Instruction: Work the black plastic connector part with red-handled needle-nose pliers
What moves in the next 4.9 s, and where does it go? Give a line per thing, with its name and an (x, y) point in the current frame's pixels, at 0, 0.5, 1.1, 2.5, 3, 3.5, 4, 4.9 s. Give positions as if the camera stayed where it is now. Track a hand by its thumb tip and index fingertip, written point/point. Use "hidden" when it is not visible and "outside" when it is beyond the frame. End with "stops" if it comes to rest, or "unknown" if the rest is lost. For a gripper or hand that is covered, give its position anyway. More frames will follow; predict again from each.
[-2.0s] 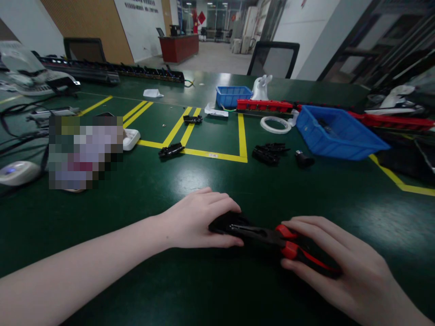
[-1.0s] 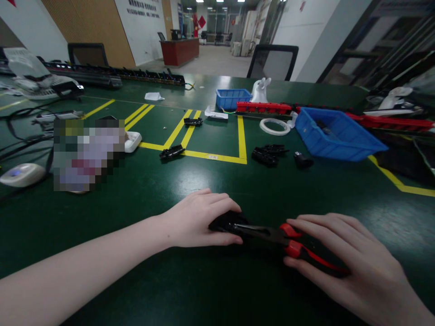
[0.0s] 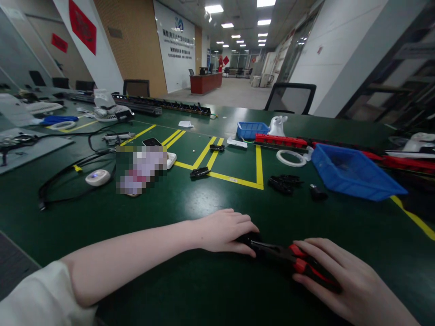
red-handled needle-nose pliers: (296, 259) (299, 260) (301, 255) (303, 266) (296, 268) (288, 250) (286, 253) (287, 256)
black plastic connector part: (248, 240) (248, 241) (250, 246) (253, 261) (246, 257) (245, 254) (248, 255) (247, 257)
left hand: (255, 259)/(256, 235) (254, 261)/(256, 237) (251, 261)/(261, 240) (242, 265)/(273, 255) (251, 283)/(265, 221) (254, 288)/(263, 218) (256, 289)/(257, 239) (262, 297)/(257, 239)
right hand: (298, 272)/(293, 243) (302, 275)/(295, 248) (298, 265)/(299, 241) (307, 257)/(299, 256) (296, 257)/(295, 257) (290, 240)/(287, 242) (288, 241)/(285, 244) (293, 245)/(285, 246)

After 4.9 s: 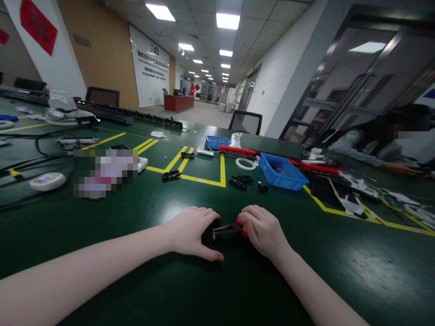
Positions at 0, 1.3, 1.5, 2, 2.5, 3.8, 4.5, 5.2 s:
left hand: (223, 262)/(220, 221) (222, 261)/(219, 222) (222, 260)/(218, 222) (222, 257)/(216, 224) (224, 255)/(213, 227) (222, 255)/(213, 226) (223, 253)/(216, 224) (223, 255)/(217, 222)
right hand: (243, 216)/(239, 222) (239, 217)/(238, 223) (240, 216)/(239, 224) (239, 216)/(238, 224) (238, 217)/(237, 222) (236, 235)/(233, 212) (246, 221)/(237, 211) (243, 224)/(237, 217)

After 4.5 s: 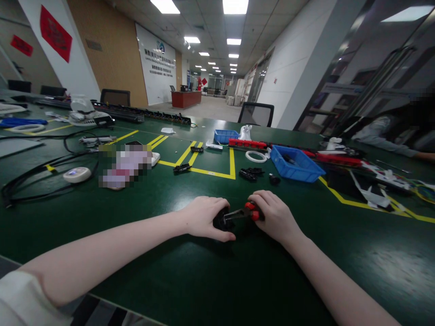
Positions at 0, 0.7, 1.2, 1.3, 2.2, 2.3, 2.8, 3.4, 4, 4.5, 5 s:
right hand: (257, 211)/(248, 202) (254, 214)/(248, 207) (254, 215)/(248, 209) (254, 215)/(248, 209) (256, 214)/(249, 208) (256, 214)/(249, 208) (255, 215)/(249, 209) (250, 218)/(247, 215) stops

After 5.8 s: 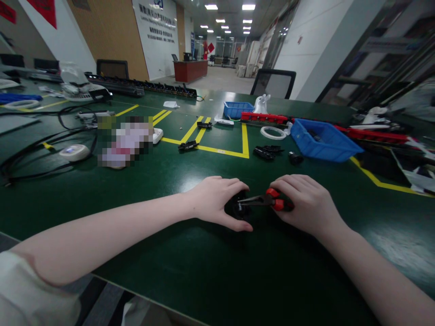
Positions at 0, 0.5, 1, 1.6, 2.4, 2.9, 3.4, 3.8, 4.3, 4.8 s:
left hand: (252, 233)/(249, 192) (252, 232)/(248, 193) (253, 233)/(248, 194) (254, 234)/(247, 196) (251, 233)/(247, 195) (248, 228)/(248, 188) (249, 229)/(251, 188) (250, 230)/(251, 186) (251, 229)/(254, 185) (250, 230)/(253, 188)
right hand: (277, 198)/(270, 190) (278, 199)/(271, 193) (279, 198)/(269, 189) (279, 197)/(270, 191) (282, 193)/(272, 183) (268, 204)/(273, 182) (278, 193)/(274, 185) (279, 193)/(273, 187) (280, 191)/(274, 187) (277, 192)/(272, 190)

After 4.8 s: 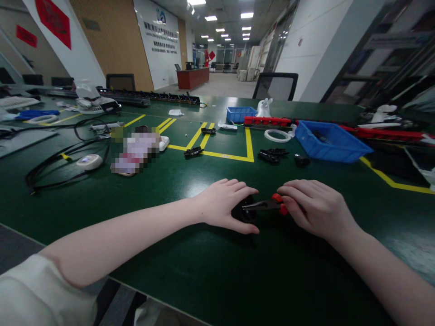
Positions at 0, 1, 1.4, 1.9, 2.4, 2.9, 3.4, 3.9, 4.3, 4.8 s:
red-handled needle-nose pliers: (279, 205) (280, 204) (282, 204) (279, 205) (283, 204) (281, 205) (282, 204) (280, 205) (282, 204) (289, 195)
right hand: (283, 196)/(278, 194) (284, 194)/(280, 194) (286, 194)/(282, 194) (284, 195)/(280, 194) (288, 193)/(283, 192) (286, 195)/(281, 193) (287, 194)/(281, 194) (287, 195)/(279, 194) (286, 195)/(280, 195) (293, 188)/(290, 186)

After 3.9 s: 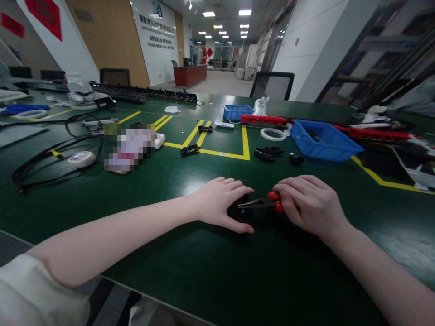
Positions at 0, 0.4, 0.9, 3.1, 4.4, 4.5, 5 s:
red-handled needle-nose pliers: (275, 202) (276, 201) (283, 193) (294, 182) (278, 203) (276, 201) (284, 202)
left hand: (253, 235)/(254, 193) (253, 235)/(253, 192) (252, 237)/(250, 189) (239, 224)/(258, 212) (235, 217)/(242, 197) (236, 217)/(244, 196) (236, 210)/(246, 201)
right hand: (281, 192)/(273, 192) (281, 192)/(275, 192) (287, 186)/(284, 184) (297, 175)/(307, 166) (286, 219)/(290, 194) (287, 218)/(297, 187) (291, 217)/(296, 198)

